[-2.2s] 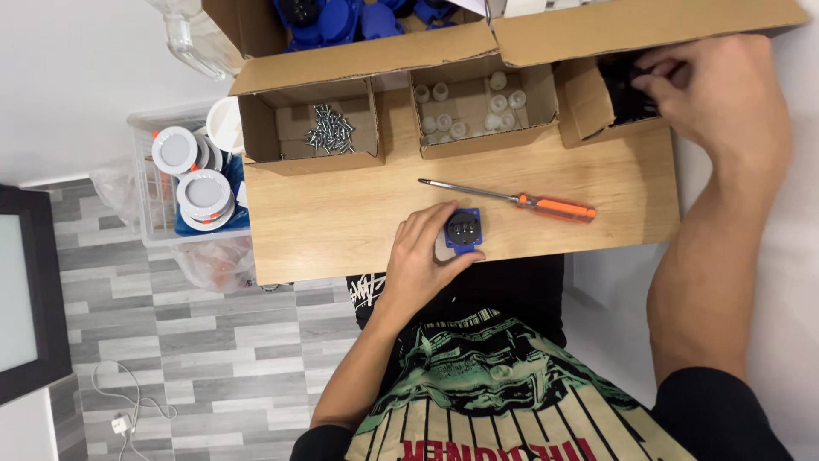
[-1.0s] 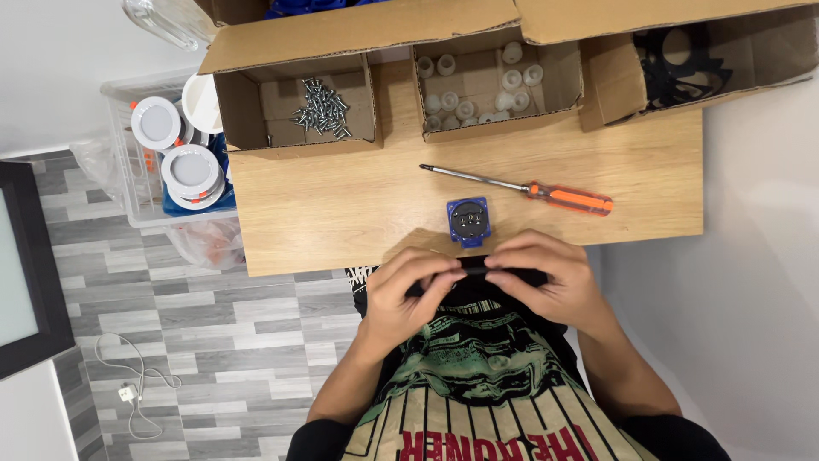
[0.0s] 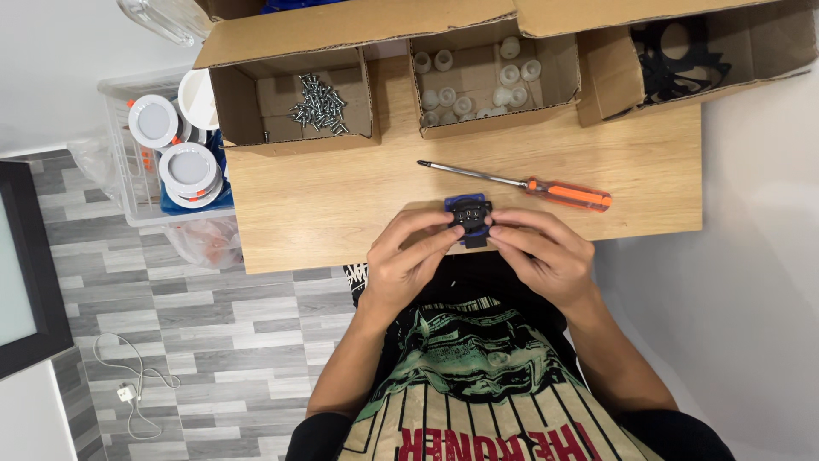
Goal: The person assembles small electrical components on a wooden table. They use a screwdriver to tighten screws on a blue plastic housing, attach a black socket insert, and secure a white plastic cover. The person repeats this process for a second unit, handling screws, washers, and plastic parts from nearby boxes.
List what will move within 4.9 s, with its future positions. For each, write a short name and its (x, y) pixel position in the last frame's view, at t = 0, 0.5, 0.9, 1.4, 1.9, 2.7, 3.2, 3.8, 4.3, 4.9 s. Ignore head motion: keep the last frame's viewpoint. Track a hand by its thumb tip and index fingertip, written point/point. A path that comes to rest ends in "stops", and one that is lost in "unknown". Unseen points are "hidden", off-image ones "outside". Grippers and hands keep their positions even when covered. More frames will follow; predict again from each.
blue socket with black insert: (467, 215) (468, 217) (469, 217) (469, 217) (470, 219) (471, 218) (471, 228) (465, 233) (442, 215) (423, 212)
black rubber gasket: (473, 223) (468, 212) (469, 212) (469, 212) (471, 219) (471, 221) (469, 232) (462, 235) (442, 215) (422, 212)
left hand: (461, 229)/(466, 231) (454, 218)/(463, 219) (453, 218)/(461, 219) (459, 223)/(463, 220) (458, 234)/(461, 240) (479, 243)/(457, 218) (474, 246)/(463, 210) (458, 246)/(467, 199) (444, 241)/(440, 181) (402, 222)/(416, 176)
right hand: (487, 231)/(486, 230) (488, 219)/(482, 218) (489, 219)/(483, 219) (485, 220)/(482, 218) (487, 227)/(484, 229) (491, 209)/(482, 195) (487, 218)/(482, 211) (484, 222)/(478, 217) unknown

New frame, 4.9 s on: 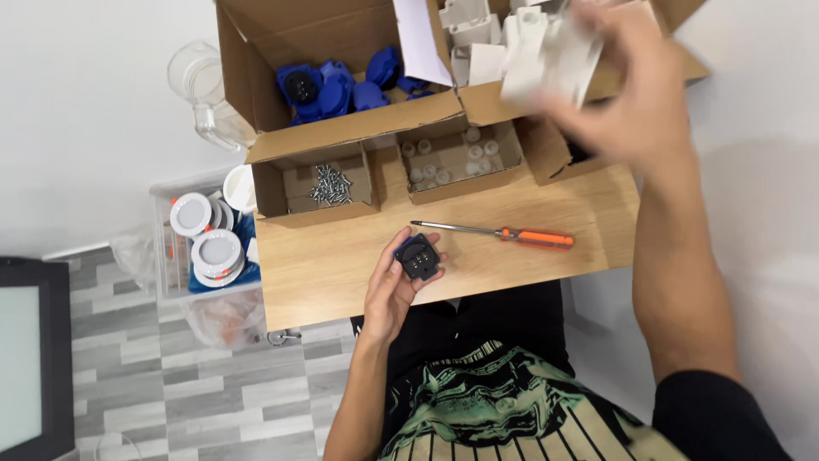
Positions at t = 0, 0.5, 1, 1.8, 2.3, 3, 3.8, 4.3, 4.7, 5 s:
blue socket with black insert: (417, 257) (413, 268) (459, 267) (461, 272) (462, 269) (461, 272) (437, 271) (443, 265) stops
white plastic housing: (550, 58) (461, 271) (465, 275) (463, 273) (461, 272) (457, 277) (434, 269) (441, 265) (445, 266) (450, 263)
small white threaded cap: hidden hidden hidden hidden hidden hidden (497, 255) (496, 272) (482, 270) (478, 275)
left hand: (401, 266)/(411, 231) (433, 292)/(406, 247) (470, 287)/(463, 254) (476, 285)/(466, 259) (478, 288)/(466, 262) (468, 291)/(463, 264) (457, 299)/(438, 268) (468, 290)/(441, 262) (467, 283)/(442, 262) (474, 284)/(444, 267)
right hand: (535, 92)/(581, 43) (457, 292)/(461, 241) (462, 296)/(464, 243) (461, 295)/(465, 244) (479, 283)/(459, 213) (444, 156)/(447, 154) (495, 269)/(496, 252) (495, 284)/(494, 264) (481, 280)/(482, 268) (476, 279)/(477, 270)

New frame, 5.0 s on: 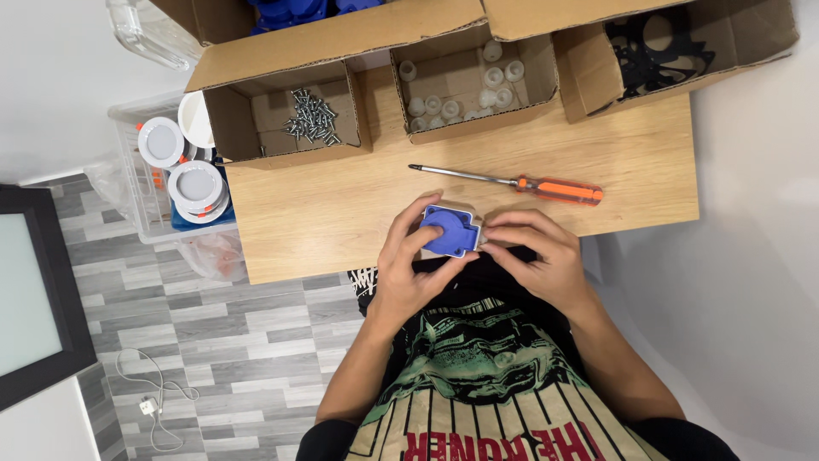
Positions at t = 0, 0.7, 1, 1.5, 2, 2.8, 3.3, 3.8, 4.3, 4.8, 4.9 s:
blue socket with black insert: (449, 232) (449, 259) (437, 256) (439, 261) (435, 231) stops
white plastic housing: (450, 225) (450, 230) (446, 235) (439, 230) stops
orange-handled screwdriver: (516, 183) (516, 183) (516, 183) (516, 183) (517, 185) (357, 102) (345, 102) (457, 103) (560, 166) (554, 182) (546, 192)
small silver screw: hidden hidden hidden hidden hidden hidden hidden (307, 121) (381, 199) (390, 203) (397, 206)
left hand: (478, 250)/(443, 231) (469, 263)/(445, 267) (473, 272)/(427, 261) (461, 260)/(433, 267) (464, 247)/(430, 232) (465, 243)/(431, 226) (461, 238)/(432, 223) (441, 250)/(413, 215) (396, 196)/(384, 184) (400, 200)/(394, 190) (403, 202)/(398, 193)
right hand: (481, 241)/(482, 232) (482, 240)/(483, 227) (474, 253)/(477, 250) (479, 235)/(476, 221) (551, 198)/(560, 185) (392, 113)/(389, 81) (365, 102)/(372, 86) (538, 95)/(579, 70) (703, 146)/(717, 118) (671, 189)/(693, 156) (649, 211)/(677, 176)

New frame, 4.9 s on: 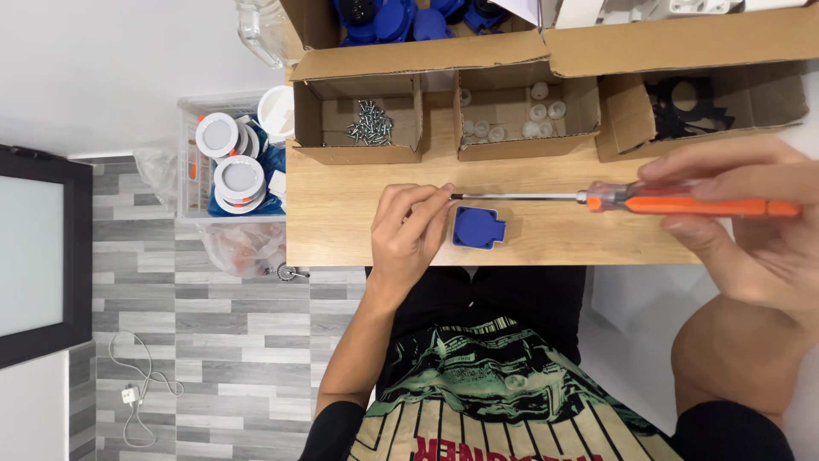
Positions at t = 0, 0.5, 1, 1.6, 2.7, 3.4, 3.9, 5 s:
orange-handled screwdriver: (587, 197) (584, 191) (539, 187) (541, 182) (526, 195) (526, 186) (526, 202) (532, 188)
small silver screw: (452, 196) (498, 217) (498, 211) hidden hidden hidden hidden hidden
left hand: (451, 198)/(451, 188) (506, 261)/(489, 196) (514, 255)/(496, 206) stops
right hand: (679, 219)/(705, 189) (646, 178)/(690, 108) (562, 179)/(566, 123) (488, 194)/(539, 128) (493, 231)/(526, 145) (468, 221)/(507, 148) (563, 211)/(483, 167) (484, 207)/(519, 145)

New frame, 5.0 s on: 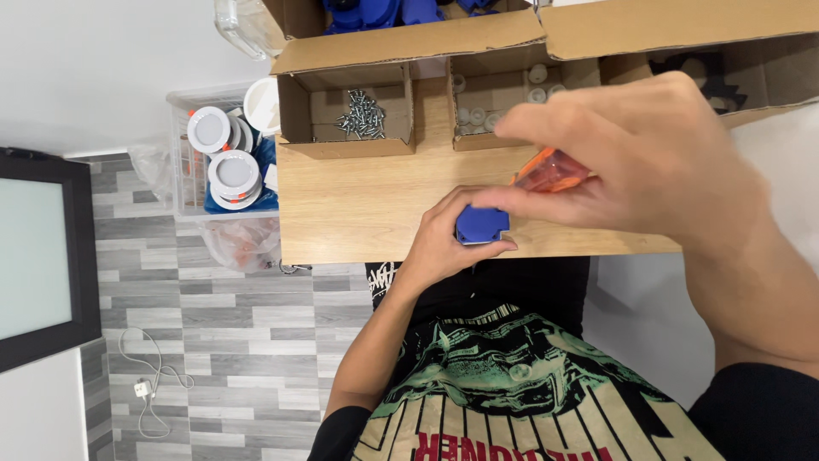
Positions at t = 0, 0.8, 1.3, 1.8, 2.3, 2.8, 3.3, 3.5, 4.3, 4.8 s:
white plastic housing: (479, 232) (481, 232) (479, 233) (468, 223) (475, 224) (475, 224) (475, 224) (475, 224) (466, 243) (468, 241)
orange-handled screwdriver: (530, 179) (420, 83) (410, 87) (507, 101) (589, 179) (599, 185) (608, 187) (608, 193) (597, 209) (548, 207)
small silver screw: hidden hidden hidden (388, 112) (424, 191) (431, 196) (434, 206) (440, 209) (509, 231) (505, 222)
left hand: (515, 248)/(492, 200) (517, 243)/(497, 207) (514, 242)/(495, 205) (494, 242)/(459, 191) (432, 197)/(422, 180) (430, 203)/(426, 196) (435, 211)/(432, 203) (441, 215)/(440, 207) (487, 251)/(499, 209) (506, 262)/(496, 210)
right hand: (479, 201)/(515, 133) (434, 89)/(459, 51) (421, 92)/(441, 66) (549, 110)/(615, 60) (685, 195)/(730, 152) (700, 202)/(740, 157) (709, 199)/(746, 158) (692, 203)/(740, 172) (653, 213)/(719, 129) (595, 215)/(604, 135)

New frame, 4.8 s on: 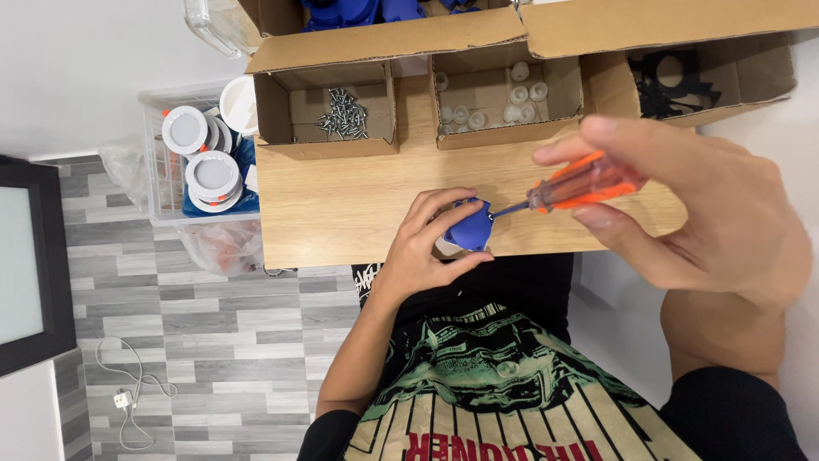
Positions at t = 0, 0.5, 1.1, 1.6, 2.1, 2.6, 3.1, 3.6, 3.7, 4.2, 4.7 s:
orange-handled screwdriver: (535, 200) (525, 206) (522, 204) (534, 224) (525, 205) (517, 208) (517, 206) (515, 203) (527, 204) (523, 215) (518, 213)
right hand: (581, 208)/(590, 126) (493, 238)/(552, 158) (504, 211)/(541, 142) (595, 227)/(522, 215) (485, 224)/(530, 164) (548, 209)/(528, 163) (499, 236)/(516, 155) (491, 203)/(526, 147) (485, 199)/(532, 152) (578, 220)/(519, 188) (497, 239)/(511, 176)

